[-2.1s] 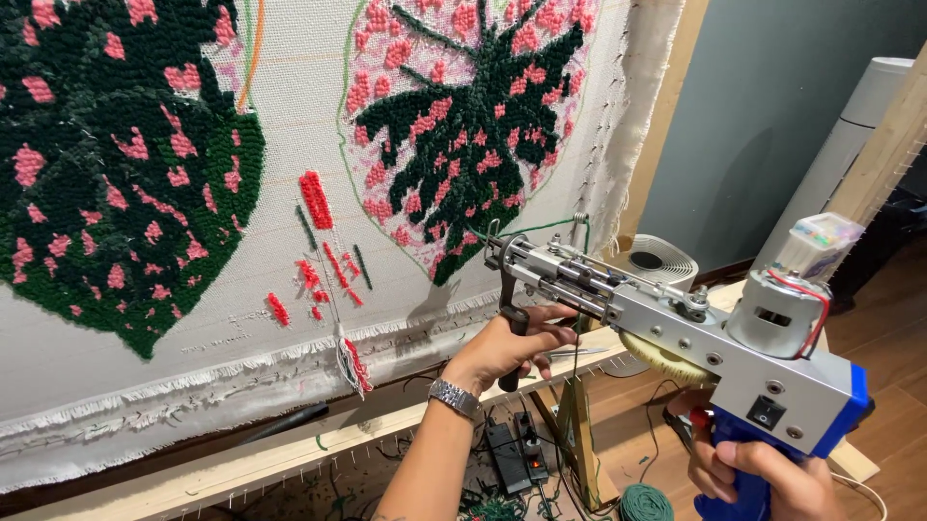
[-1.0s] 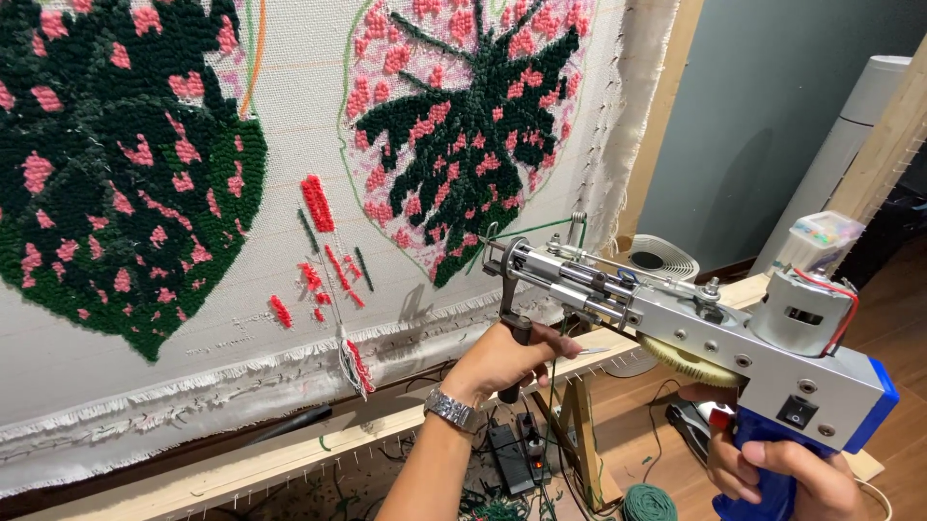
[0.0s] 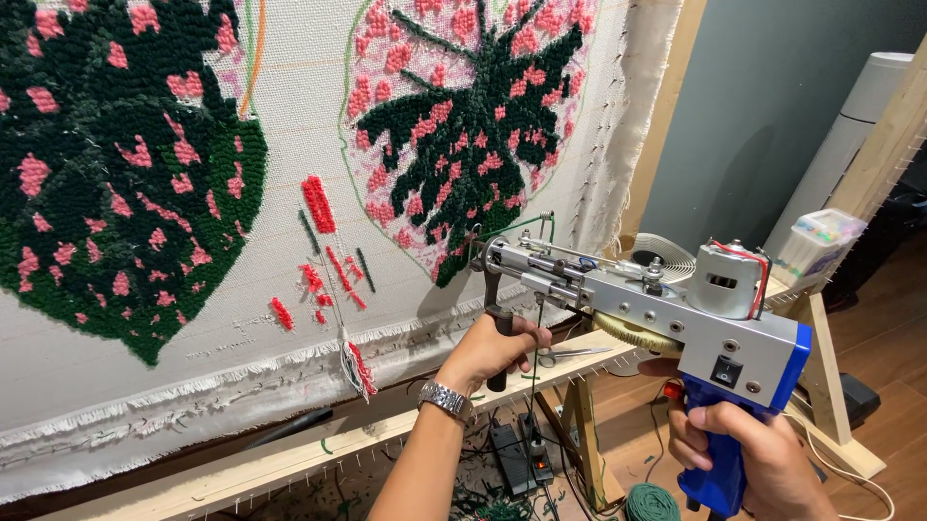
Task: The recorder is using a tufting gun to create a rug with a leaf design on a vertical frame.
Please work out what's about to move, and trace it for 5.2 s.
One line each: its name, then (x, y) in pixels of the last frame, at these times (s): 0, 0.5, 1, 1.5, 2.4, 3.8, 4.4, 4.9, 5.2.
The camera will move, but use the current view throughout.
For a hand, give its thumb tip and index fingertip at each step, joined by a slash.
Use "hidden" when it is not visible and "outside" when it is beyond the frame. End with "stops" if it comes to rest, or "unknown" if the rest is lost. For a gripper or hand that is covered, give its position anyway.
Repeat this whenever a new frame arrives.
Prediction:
silver and blue tufting gun: (659, 314) (623, 307) (587, 308) (608, 304) (715, 333) (701, 327) (657, 315) (618, 306) (598, 301)
left hand: (540, 337)/(547, 341) (525, 312)/(530, 311) (505, 298)/(502, 296) (517, 291)/(506, 282) (568, 329)/(577, 332) (552, 335)/(566, 340) (546, 331)/(544, 343) (532, 304)/(531, 309) (523, 294)/(519, 293)
right hand: (698, 412)/(695, 408) (644, 403)/(643, 402) (595, 401)/(581, 389) (620, 403)/(594, 381) (754, 448)/(697, 398) (741, 437)/(711, 400) (699, 419)/(662, 390) (643, 403)/(632, 391) (621, 395)/(618, 397)

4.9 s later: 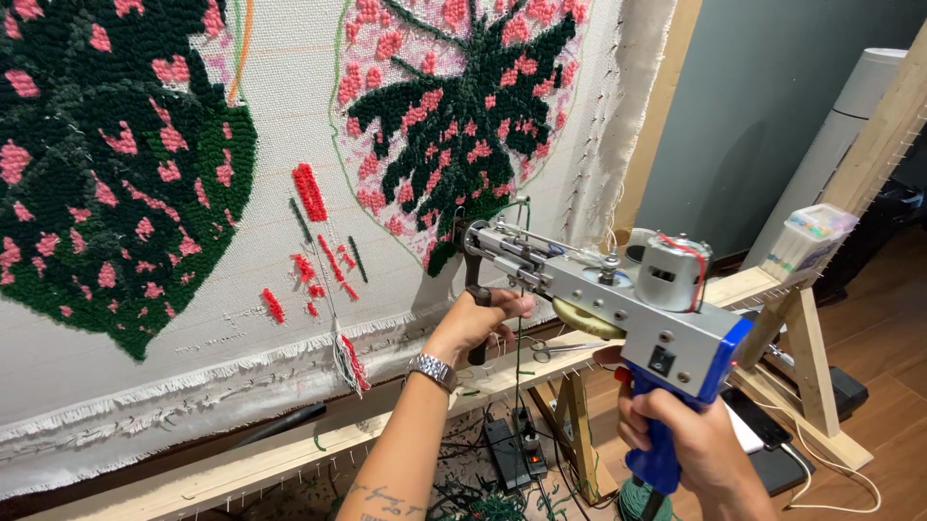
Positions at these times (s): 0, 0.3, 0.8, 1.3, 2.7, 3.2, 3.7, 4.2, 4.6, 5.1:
silver and blue tufting gun: (616, 304) (595, 299) (609, 300) (688, 323) (602, 294) (601, 303) (666, 323) (713, 333) (717, 330) (702, 335)
left hand: (529, 301)/(528, 306) (519, 291)/(516, 290) (523, 295)/(524, 286) (548, 322)/(567, 316) (524, 292)/(525, 294) (521, 294)/(522, 290) (543, 314)/(549, 299) (564, 320)/(566, 321) (479, 251)/(460, 253) (474, 277)/(469, 278)
right hand: (639, 401)/(629, 389) (618, 394)/(614, 395) (639, 400)/(625, 389) (726, 437)/(695, 395) (634, 391)/(624, 380) (631, 404)/(613, 374) (699, 437)/(687, 402) (749, 447)/(718, 396) (750, 444)/(706, 393) (739, 444)/(700, 392)

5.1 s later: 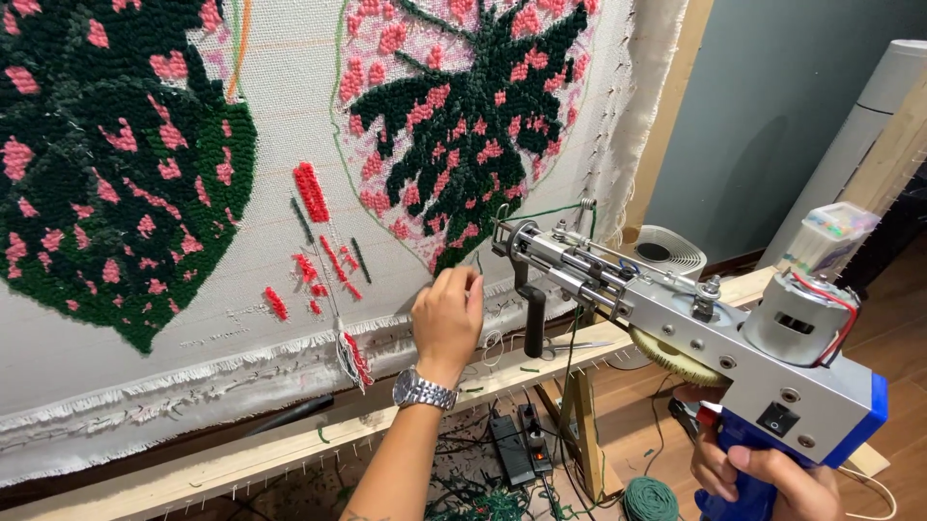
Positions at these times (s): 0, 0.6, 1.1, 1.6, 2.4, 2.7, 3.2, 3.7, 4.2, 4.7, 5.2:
silver and blue tufting gun: (710, 340) (703, 331) (692, 319) (676, 316) (626, 308) (611, 301) (634, 306) (716, 325) (704, 319) (681, 312) (654, 300)
left hand: (478, 276)/(473, 277) (563, 329)/(566, 328) (564, 335)/(552, 326) (557, 330)/(544, 324) (538, 303)/(526, 301) (529, 295)/(518, 290) (536, 299)/(526, 283) (576, 312)/(582, 313) (566, 319)/(573, 322) (566, 327)/(564, 331) (558, 307)/(554, 310)
right hand: (745, 452)/(706, 397) (752, 441)/(697, 402) (734, 425)/(694, 382) (717, 418)/(700, 389) (649, 405)/(633, 380) (625, 398)/(608, 378) (658, 413)/(638, 385) (756, 444)/(714, 395) (754, 430)/(719, 369) (729, 422)/(699, 390) (688, 400)/(665, 376)

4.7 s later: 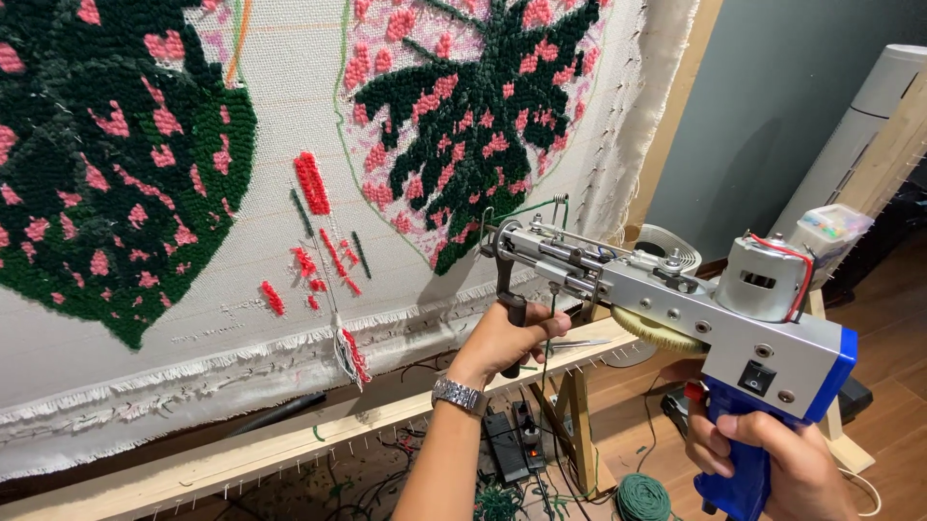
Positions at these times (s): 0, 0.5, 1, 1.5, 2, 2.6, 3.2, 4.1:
silver and blue tufting gun: (684, 311) (656, 299) (623, 300) (687, 316) (769, 324) (777, 326) (764, 333) (722, 332)
left hand: (567, 325)/(564, 329) (559, 304)/(554, 307) (545, 291)/(543, 288) (570, 308)/(568, 290) (579, 302)/(573, 297) (462, 210)/(458, 209) (477, 242)/(472, 245) (583, 327)/(576, 320)
right hand: (731, 421)/(700, 389) (691, 400)/(667, 375) (656, 400)/(635, 375) (730, 427)/(704, 385) (816, 447)/(778, 399) (825, 451)/(772, 394) (816, 459)/(766, 399) (778, 440)/(710, 391)

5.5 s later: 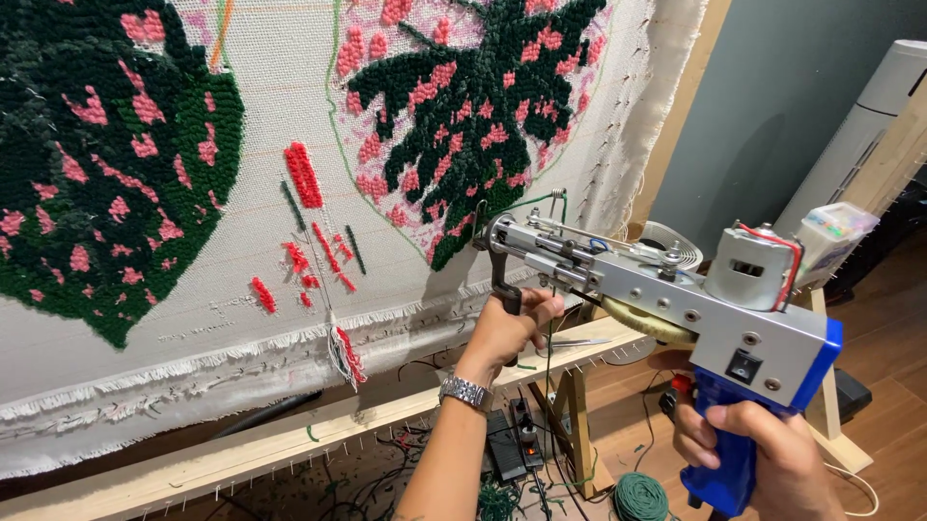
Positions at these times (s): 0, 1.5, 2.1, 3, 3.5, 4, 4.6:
silver and blue tufting gun: (675, 300) (648, 308) (731, 331) (692, 315) (667, 306) (613, 297) (648, 313)
left hand: (561, 302)/(558, 307) (537, 291)/(527, 276) (577, 306)/(588, 308) (547, 329)/(553, 334) (560, 303)/(551, 307) (534, 283)/(532, 282) (554, 292)/(544, 279)
right hand: (719, 412)/(695, 379) (680, 417)/(658, 394) (775, 460)/(730, 405) (742, 430)/(708, 391) (702, 416)/(672, 377) (646, 401)/(630, 383) (691, 423)/(669, 384)

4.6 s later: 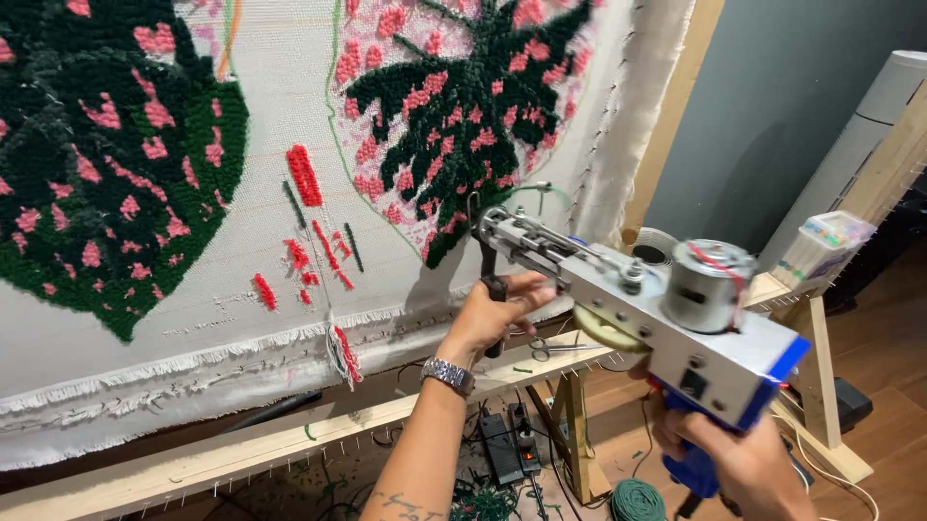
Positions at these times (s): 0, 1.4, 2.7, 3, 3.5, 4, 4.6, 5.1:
silver and blue tufting gun: (640, 314) (578, 320) (522, 355) (521, 348) (526, 346) (525, 345) (517, 347) (506, 358)
small metal scissors: (559, 347) (559, 347) (528, 194) (532, 194) (532, 191) (535, 189) (542, 165) (480, 204)
left hand: (550, 293)/(541, 281) (466, 309)/(461, 310) (450, 268)/(453, 232) (473, 272)/(467, 224) (471, 266)/(470, 223) (481, 275)/(468, 219) (492, 295)/(468, 220) (467, 285)/(454, 232)
right hand: (679, 420)/(660, 383) (561, 296)/(543, 287) (503, 215)/(495, 204) (507, 219)/(499, 210) (506, 217)/(496, 209) (498, 215)/(490, 206) (521, 206)/(509, 210) (479, 211)/(478, 210)

